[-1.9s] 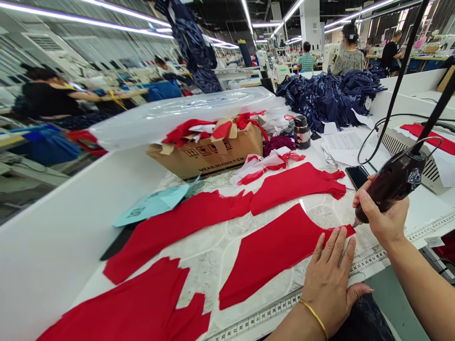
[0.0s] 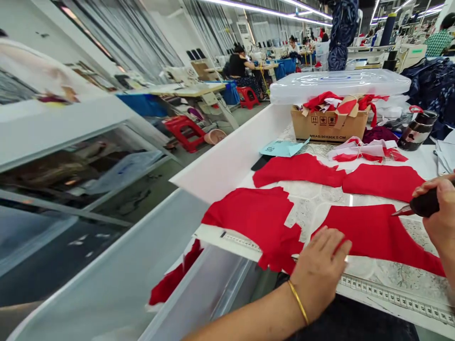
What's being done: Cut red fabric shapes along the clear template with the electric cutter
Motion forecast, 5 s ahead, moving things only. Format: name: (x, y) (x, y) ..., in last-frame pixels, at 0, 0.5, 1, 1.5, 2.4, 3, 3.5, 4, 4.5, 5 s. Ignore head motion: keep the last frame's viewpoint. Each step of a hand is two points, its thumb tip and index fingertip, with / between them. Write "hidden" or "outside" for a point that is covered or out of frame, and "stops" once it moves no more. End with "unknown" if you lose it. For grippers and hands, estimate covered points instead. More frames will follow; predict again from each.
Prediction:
black electric cutter: (431, 202) (421, 231) (424, 247) (416, 251) (403, 251) (378, 218) (358, 206) (353, 205) (354, 234) (356, 231)
left hand: (348, 261)/(351, 243) (318, 240)/(313, 238) (324, 228)/(321, 227) (305, 238)/(313, 237) (306, 241)/(319, 236) (302, 245)/(316, 241) (303, 245)/(316, 240) (302, 247)/(316, 241) (301, 248)/(314, 243) (298, 247)/(314, 242)
right hand: (439, 177)/(451, 174) (422, 205)/(436, 198) (420, 225)/(435, 212) (411, 231)/(424, 215) (398, 232)/(411, 214) (345, 213)/(359, 200) (320, 205)/(333, 192) (316, 205)/(325, 202) (321, 232)/(332, 215) (324, 228)/(333, 216)

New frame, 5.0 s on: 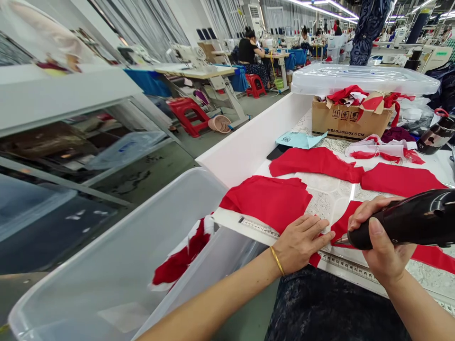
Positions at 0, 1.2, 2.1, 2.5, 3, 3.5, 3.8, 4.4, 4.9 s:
black electric cutter: (407, 221) hidden (413, 167) (412, 175) (404, 184) (445, 165) (440, 169) outside outside
left hand: (318, 236)/(334, 233) (370, 271)/(364, 237) (387, 285)/(376, 233) (383, 284)/(373, 235) (386, 284)/(373, 238) (388, 271)/(376, 227) (387, 269)/(374, 227) (388, 269)/(374, 226) (386, 264)/(375, 224)

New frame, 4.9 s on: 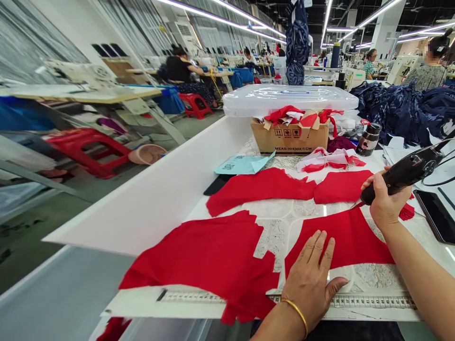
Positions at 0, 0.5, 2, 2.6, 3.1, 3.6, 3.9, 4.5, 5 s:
black electric cutter: (402, 173) (401, 176) (404, 224) (429, 222) (438, 219) outside outside outside outside
left hand: (348, 283)/(333, 240) (339, 286)/(327, 245) (310, 284)/(319, 260) (333, 272)/(351, 251) (367, 294)/(357, 243) (384, 297)/(370, 245) (388, 300)/(375, 246) (403, 309)/(391, 252) (404, 308)/(391, 253)
right hand: (372, 172)/(384, 174) (373, 174)/(382, 177) (364, 233)/(373, 218) (386, 226)/(389, 225) (400, 221)/(405, 221) (423, 220)/(425, 226) (431, 222)/(431, 227) outside (448, 225)/outside

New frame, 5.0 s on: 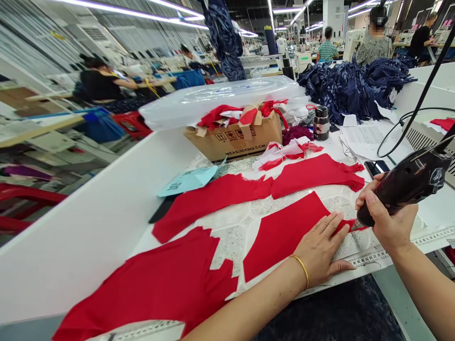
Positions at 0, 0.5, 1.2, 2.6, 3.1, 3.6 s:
black electric cutter: (405, 184) (404, 186) (427, 182) (344, 160) stops
red fabric piece: (287, 229) (287, 229) (287, 229) (290, 231) (280, 237) (249, 275)
left hand: (357, 271)/(348, 226) (355, 270)/(347, 226) (360, 268)/(354, 226) (251, 256)/(238, 270) (249, 259)/(242, 256) unknown
right hand: (363, 191)/(374, 183) (362, 192)/(373, 186) (378, 188)/(390, 182) (356, 211)/(356, 208) (345, 210)/(349, 212) (340, 213)/(349, 216)

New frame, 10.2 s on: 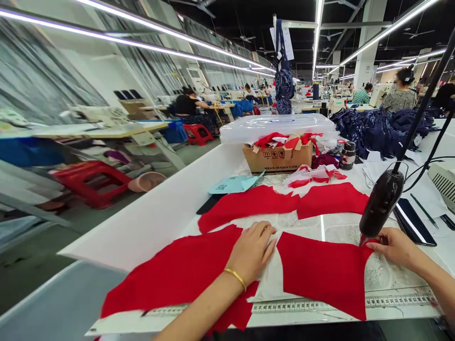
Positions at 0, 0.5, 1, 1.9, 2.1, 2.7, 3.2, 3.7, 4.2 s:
red fabric piece: (323, 270) (312, 260) (321, 262) (317, 261) stops
sheer red mesh piece: hidden hidden hidden (252, 204) (254, 204) (297, 231) (304, 307) (313, 271) (315, 261)
left hand: (274, 241)/(277, 239) (278, 263)/(282, 246) (276, 246)/(283, 239) (283, 213)/(283, 217) (286, 215)/(283, 216) (246, 234)/(257, 234) (285, 269)/(275, 276) (291, 245)/(282, 250) (294, 237)/(289, 239)
right hand: (366, 244)/(366, 247) (382, 235)/(373, 233) (375, 243)/(369, 235) (296, 214)/(290, 212) (290, 211)/(287, 215) (341, 236)/(346, 246) (377, 254)/(391, 268) (373, 233)/(380, 240) (371, 221)/(380, 228)

